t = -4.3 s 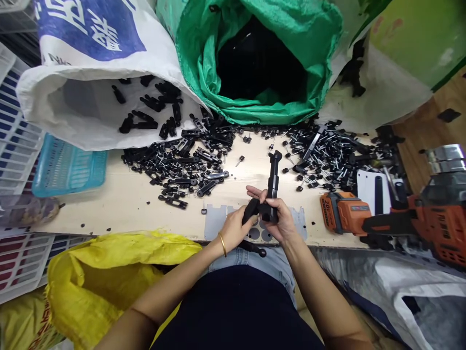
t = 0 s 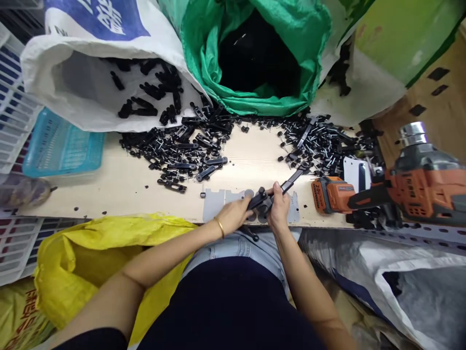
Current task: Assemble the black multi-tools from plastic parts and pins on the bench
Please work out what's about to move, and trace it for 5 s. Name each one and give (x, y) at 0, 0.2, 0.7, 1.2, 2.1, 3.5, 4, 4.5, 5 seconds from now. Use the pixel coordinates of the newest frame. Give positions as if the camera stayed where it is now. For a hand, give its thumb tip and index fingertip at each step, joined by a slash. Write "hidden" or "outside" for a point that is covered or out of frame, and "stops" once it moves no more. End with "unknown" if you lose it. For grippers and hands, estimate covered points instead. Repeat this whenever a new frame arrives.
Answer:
black forked plastic arm: (284, 189) (275, 179) (273, 174) (274, 174) (284, 174) (277, 184) (259, 151) stops
black handle with ball-end link: (255, 202) (250, 204) (248, 205) (245, 204) (255, 186) (269, 184) (255, 156) stops
left hand: (250, 212)/(251, 201) (256, 217)/(255, 204) (250, 212)/(248, 198) (255, 183)/(256, 198) (258, 216)/(258, 179) (282, 184)/(280, 166) (300, 154)/(335, 163) (263, 171)/(275, 180) (213, 148)/(218, 145)
right hand: (276, 183)/(268, 192) (270, 175)/(262, 187) (266, 169)/(264, 184) (268, 171)/(258, 182) (279, 165)/(267, 175) (305, 143)/(282, 141) outside (269, 79)/(275, 66) (281, 101)/(298, 64)

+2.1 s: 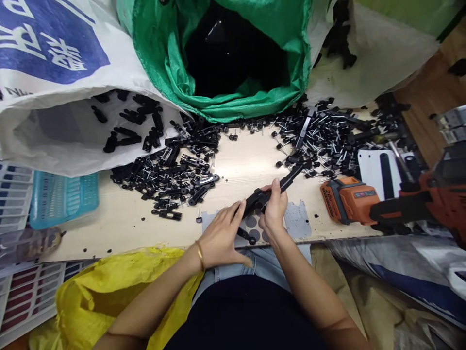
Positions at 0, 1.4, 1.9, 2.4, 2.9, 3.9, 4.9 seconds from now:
black forked plastic arm: (284, 184) (273, 203) (251, 161) stops
black handle with ball-end link: (251, 204) (264, 206) (246, 168) stops
black plastic handle body: hidden hidden hidden hidden (260, 98) (255, 208) (250, 205)
black ball-end link: hidden hidden hidden hidden (187, 179) (229, 209) (236, 210)
left hand: (256, 246)/(252, 199) (276, 211)/(273, 185) (289, 177)/(342, 177) (246, 204)/(267, 206) (194, 173)/(199, 169) (234, 214)/(231, 206) (240, 208)/(239, 203)
right hand: (273, 180)/(262, 191) (298, 154)/(270, 153) unknown

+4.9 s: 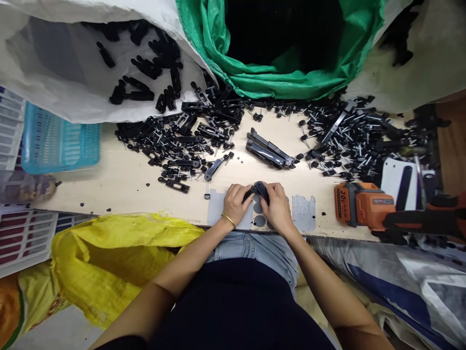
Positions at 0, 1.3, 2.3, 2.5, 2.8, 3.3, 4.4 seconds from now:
black forked plastic arm: (334, 126) (334, 126) (363, 104) (379, 133) (326, 177) (302, 170) (305, 195)
black plastic handle body: (262, 193) (265, 193) (265, 196) (271, 203) (266, 188) (268, 201) (269, 207)
black ball-end link: (248, 194) (253, 185) (244, 183) (248, 199) (256, 227) (260, 250) (249, 247)
left hand: (253, 193)/(252, 188) (260, 185)/(259, 182) (250, 188)/(252, 170) (263, 195)/(268, 191) (266, 195)/(264, 189) (267, 211)/(269, 203) (261, 213)/(261, 208)
right hand: (263, 196)/(259, 182) (266, 199)/(261, 180) (338, 121)/(359, 121) (345, 143)/(350, 145) (311, 176)/(306, 179) (284, 178)/(278, 190) (290, 189)/(279, 198)

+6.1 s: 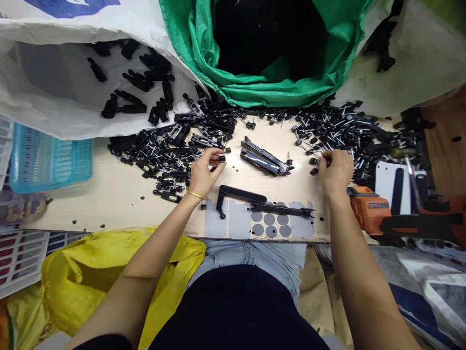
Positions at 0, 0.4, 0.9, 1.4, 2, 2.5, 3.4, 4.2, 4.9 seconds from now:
black forked plastic arm: (282, 210) (282, 210) (279, 208) (282, 205) (287, 200) (286, 208) (303, 194) (315, 193) (285, 218)
black plastic handle body: (243, 194) (243, 194) (243, 197) (244, 195) (244, 197) (241, 194) (264, 217) (270, 211) (257, 212)
black ball-end link: (221, 205) (221, 205) (220, 210) (221, 209) (227, 219) (235, 232) (252, 260) (252, 239) hidden
black-headed metal pin: (221, 158) (216, 180) hidden hidden hidden hidden hidden hidden hidden
black-headed metal pin: (325, 160) (310, 171) (270, 199) hidden hidden hidden hidden hidden hidden
left hand: (223, 165)/(223, 156) (221, 184)/(219, 178) (223, 195)/(222, 192) (222, 194)/(222, 192) (235, 203)/(239, 183) (227, 205)/(225, 185) (267, 228)/(268, 214) (270, 251)/(270, 202) (250, 219)/(265, 205)
right hand: (323, 159)/(322, 156) (317, 169)/(320, 165) (276, 196)/(277, 193) (267, 203)/(265, 201) (248, 215)/(241, 200) (242, 200)/(224, 187) (295, 197)/(280, 202) (311, 189)/(293, 197) (281, 227)/(283, 220)

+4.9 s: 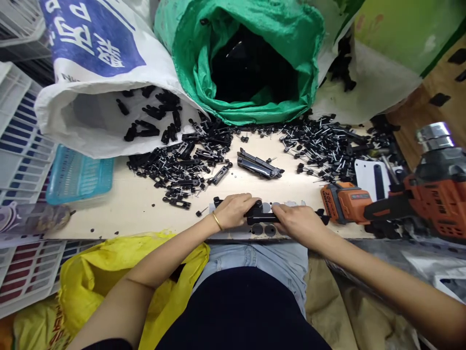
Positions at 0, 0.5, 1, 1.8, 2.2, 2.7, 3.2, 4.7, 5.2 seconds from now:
black forked plastic arm: (280, 216) (276, 212) (274, 221) (267, 248) (255, 227) (287, 264) (244, 186) (254, 152) (256, 150)
black plastic handle body: (253, 209) (245, 209) (243, 220) (239, 247) (243, 233) (273, 257) (243, 202) (246, 155) (251, 153)
left hand: (247, 215)/(259, 201) (247, 215)/(251, 207) (246, 229)/(247, 217) (254, 265)/(244, 247) (259, 257)/(256, 224) (277, 262)/(276, 239) (249, 194)/(236, 172) (270, 173)/(269, 156) (220, 169)/(219, 163)
right hand: (275, 219)/(276, 213) (276, 218)/(281, 216) (273, 224)/(278, 223) (259, 255)/(271, 257) (266, 233)/(251, 223) (264, 183)/(221, 194) (234, 227)/(233, 193) (265, 145)/(253, 145) (231, 135)/(226, 132)

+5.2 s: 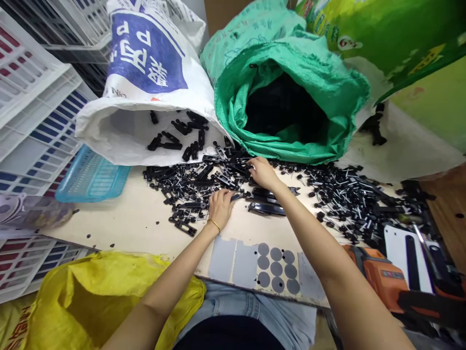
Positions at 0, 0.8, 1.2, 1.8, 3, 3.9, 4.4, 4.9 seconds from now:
black ball-end link: hidden hidden hidden hidden (238, 188) (258, 256) (247, 258) (253, 256)
thin black plastic strip: hidden hidden hidden hidden hidden (255, 234) (286, 238) (265, 251)
black plastic handle body: hidden hidden hidden (295, 135) (303, 140) stops
left hand: (233, 201)/(233, 193) (234, 196)/(235, 191) (237, 199)/(236, 188) (232, 149)/(234, 147) (234, 181)/(234, 172) (252, 242)/(247, 232) (241, 247)/(237, 235) (245, 248)/(244, 234)
right hand: (252, 169)/(247, 165) (254, 134)/(252, 117) (264, 138)/(265, 120) (294, 142)/(301, 133) (238, 188)/(238, 182) (260, 244)/(260, 246) (285, 245)/(285, 246) (273, 262)/(271, 260)

